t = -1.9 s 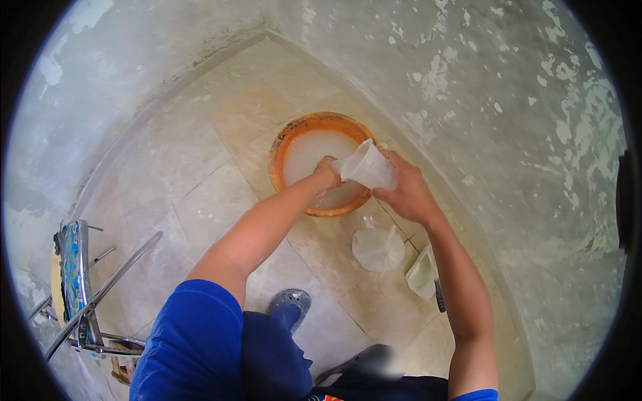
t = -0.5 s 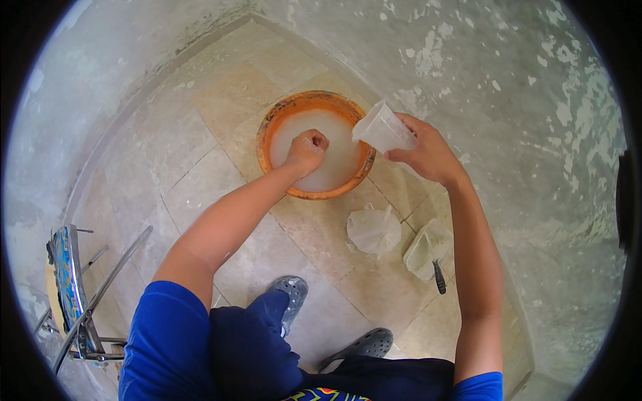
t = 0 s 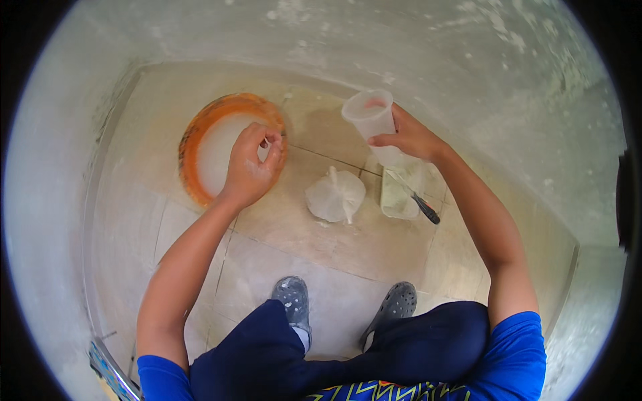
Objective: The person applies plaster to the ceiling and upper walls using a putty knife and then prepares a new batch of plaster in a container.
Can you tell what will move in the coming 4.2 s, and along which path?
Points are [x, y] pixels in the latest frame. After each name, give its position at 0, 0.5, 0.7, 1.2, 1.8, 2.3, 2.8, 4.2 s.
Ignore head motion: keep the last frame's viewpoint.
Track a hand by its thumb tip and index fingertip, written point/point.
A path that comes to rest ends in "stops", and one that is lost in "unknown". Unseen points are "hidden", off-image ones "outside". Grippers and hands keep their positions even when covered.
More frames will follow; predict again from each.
clear plastic cup: [373, 120] [440, 180] [446, 186] [461, 193] [442, 190] [431, 191] [428, 190] [424, 191]
putty knife with black and red handle: [415, 198] [415, 198] [415, 198] [411, 202] [404, 168] [401, 170] [399, 172] [400, 164]
left hand: [275, 142]/[275, 138] [351, 196]/[360, 187] [390, 212]/[404, 197] [418, 219]/[430, 207] [406, 166]/[403, 157] [405, 176]/[405, 164] [405, 178]/[404, 167] [407, 169]/[406, 158]
right hand: [371, 140]/[368, 108] [440, 200]/[446, 170] [444, 205]/[452, 175] [455, 211]/[467, 186] [442, 206]/[451, 176] [435, 208]/[438, 175] [434, 206]/[435, 173] [431, 206]/[429, 174]

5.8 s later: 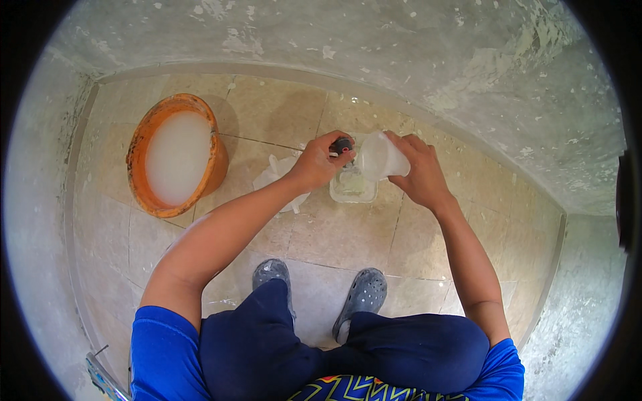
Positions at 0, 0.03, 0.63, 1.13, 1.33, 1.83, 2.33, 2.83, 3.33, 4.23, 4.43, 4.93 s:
clear plastic cup: [382, 156] [382, 155] [395, 150] [398, 149] [397, 149] [397, 149] [396, 146] [289, 115] [187, 160] [167, 142] stops
putty knife with black and red handle: [344, 153] [345, 153] [360, 156] [361, 157] [360, 158] [360, 155] [340, 145] [333, 147] [324, 149] [332, 140] [345, 147] [372, 182]
left hand: [352, 155]/[351, 145] [353, 156]/[352, 147] [373, 162]/[375, 156] [377, 164]/[380, 153] [375, 168]/[380, 156] [374, 162]/[374, 154] [344, 140]/[332, 114] [288, 171]/[271, 126] [192, 194]/[169, 168] [320, 195]/[327, 179] [324, 200]/[329, 181] [330, 186]/[325, 164]
right hand: [393, 173]/[387, 135] [393, 173]/[387, 134] [405, 168]/[398, 125] [407, 168]/[401, 123] [408, 166]/[401, 124] [407, 168]/[400, 125] [392, 169]/[400, 126] [283, 153]/[293, 99] [206, 176]/[195, 140] [335, 139]/[335, 116] [343, 148]/[345, 130] [386, 192]/[384, 184]

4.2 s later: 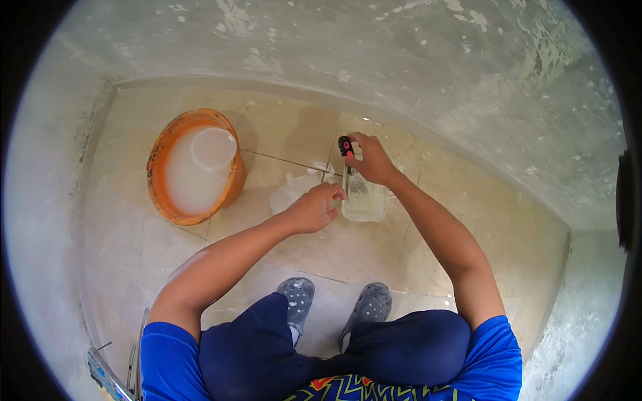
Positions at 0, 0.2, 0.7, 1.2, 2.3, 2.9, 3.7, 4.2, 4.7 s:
putty knife with black and red handle: [348, 160] [360, 167] [384, 201] [376, 196] [379, 185] [381, 197] [365, 201] [370, 205] [385, 192]
rectangular plastic container: [365, 190] [365, 190] [363, 187] [364, 187] [368, 188] [368, 186] [357, 180] [358, 179] [364, 180]
left hand: [334, 212]/[341, 197] [338, 217]/[343, 199] [344, 203]/[339, 182] [349, 201]/[350, 182] [342, 195]/[349, 172] [339, 193]/[344, 169] [331, 195]/[334, 168] [332, 189]/[338, 166] [333, 181]/[344, 162]
right hand: [350, 159]/[351, 137] [357, 168]/[360, 151] [397, 211]/[396, 203] [391, 217]/[382, 199] [389, 207]/[381, 187] [389, 218]/[387, 199] [382, 218]/[375, 201] [380, 218]/[379, 207] [390, 203]/[393, 199]

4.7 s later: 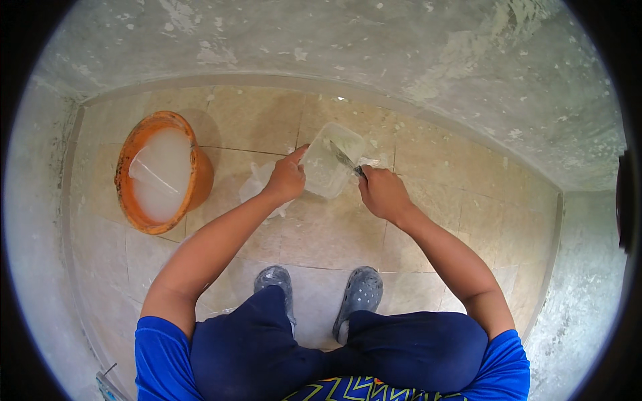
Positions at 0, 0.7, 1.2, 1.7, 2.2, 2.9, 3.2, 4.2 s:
putty knife with black and red handle: [357, 170] [350, 183] [345, 191] [346, 190] [325, 195] [361, 176] [342, 194] [334, 194]
rectangular plastic container: [332, 160] [336, 167] [337, 172] [338, 174] [337, 169] [333, 180] [336, 178] [330, 180]
left hand: [301, 166]/[310, 145] [302, 171]/[316, 154] [302, 171]/[317, 155] [305, 170]/[320, 155] [303, 171]/[315, 155] [302, 170]/[312, 157] [303, 177]/[311, 165] [297, 186]/[302, 171]
right hand: [363, 181]/[367, 177] [358, 181]/[354, 190] [353, 188]/[351, 196] [354, 192]/[352, 198] [329, 199]/[326, 205] [373, 193]/[367, 177] [358, 213]/[347, 197] [341, 214]/[338, 201]

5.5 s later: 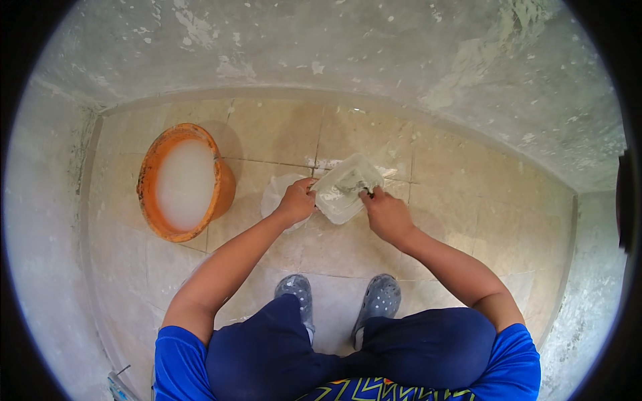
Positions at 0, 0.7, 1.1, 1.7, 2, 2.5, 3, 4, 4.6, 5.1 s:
putty knife with black and red handle: [365, 191] [363, 192] [355, 202] [368, 183] [367, 198] stops
white plastic bag of plaster powder: [279, 196] [279, 196] [279, 196] [279, 196] [279, 196] [279, 196] [294, 193] [294, 186] [281, 193] [280, 175]
left hand: [316, 193]/[320, 185] [314, 194]/[318, 189] [315, 194]/[321, 189] [316, 194]/[322, 188] [306, 190]/[310, 178] [282, 209]/[278, 200] [288, 189]/[281, 180] [272, 185]/[268, 184] [274, 172]/[273, 171] [261, 154]/[265, 149]
right hand: [373, 213]/[365, 197] [373, 211]/[365, 196] [369, 218]/[358, 204] [381, 199]/[372, 186] [381, 213]/[372, 197] [306, 209]/[299, 195] [306, 185]/[302, 184] [322, 168]/[318, 167] [316, 175]/[310, 169] [343, 163]/[340, 150]

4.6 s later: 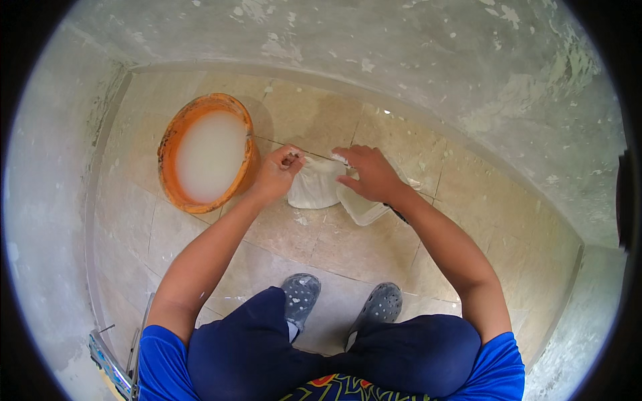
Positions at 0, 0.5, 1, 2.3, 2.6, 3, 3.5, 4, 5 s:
putty knife with black and red handle: [393, 209] [393, 209] [392, 196] [326, 184] [329, 179] [327, 174] [343, 186] [356, 198] [413, 209]
white plastic bag of plaster powder: [315, 183] [318, 166] [318, 167] [323, 172] [321, 170] [316, 168] [309, 168] [304, 164] [307, 171]
left hand: [305, 160]/[305, 159] [297, 139]/[301, 135] [307, 161]/[304, 154] [306, 186]/[310, 173] [295, 183]/[298, 166] [289, 172]/[291, 159] [281, 163]/[292, 162] [273, 152]/[285, 171] [296, 140]/[291, 131]
right hand: [347, 172]/[343, 165] [378, 166]/[377, 152] [400, 210]/[406, 203] [335, 184]/[331, 182] [338, 177]/[336, 177] [335, 174]/[335, 173] [359, 190]/[356, 188] [377, 200]/[372, 197] [424, 213]/[423, 209]

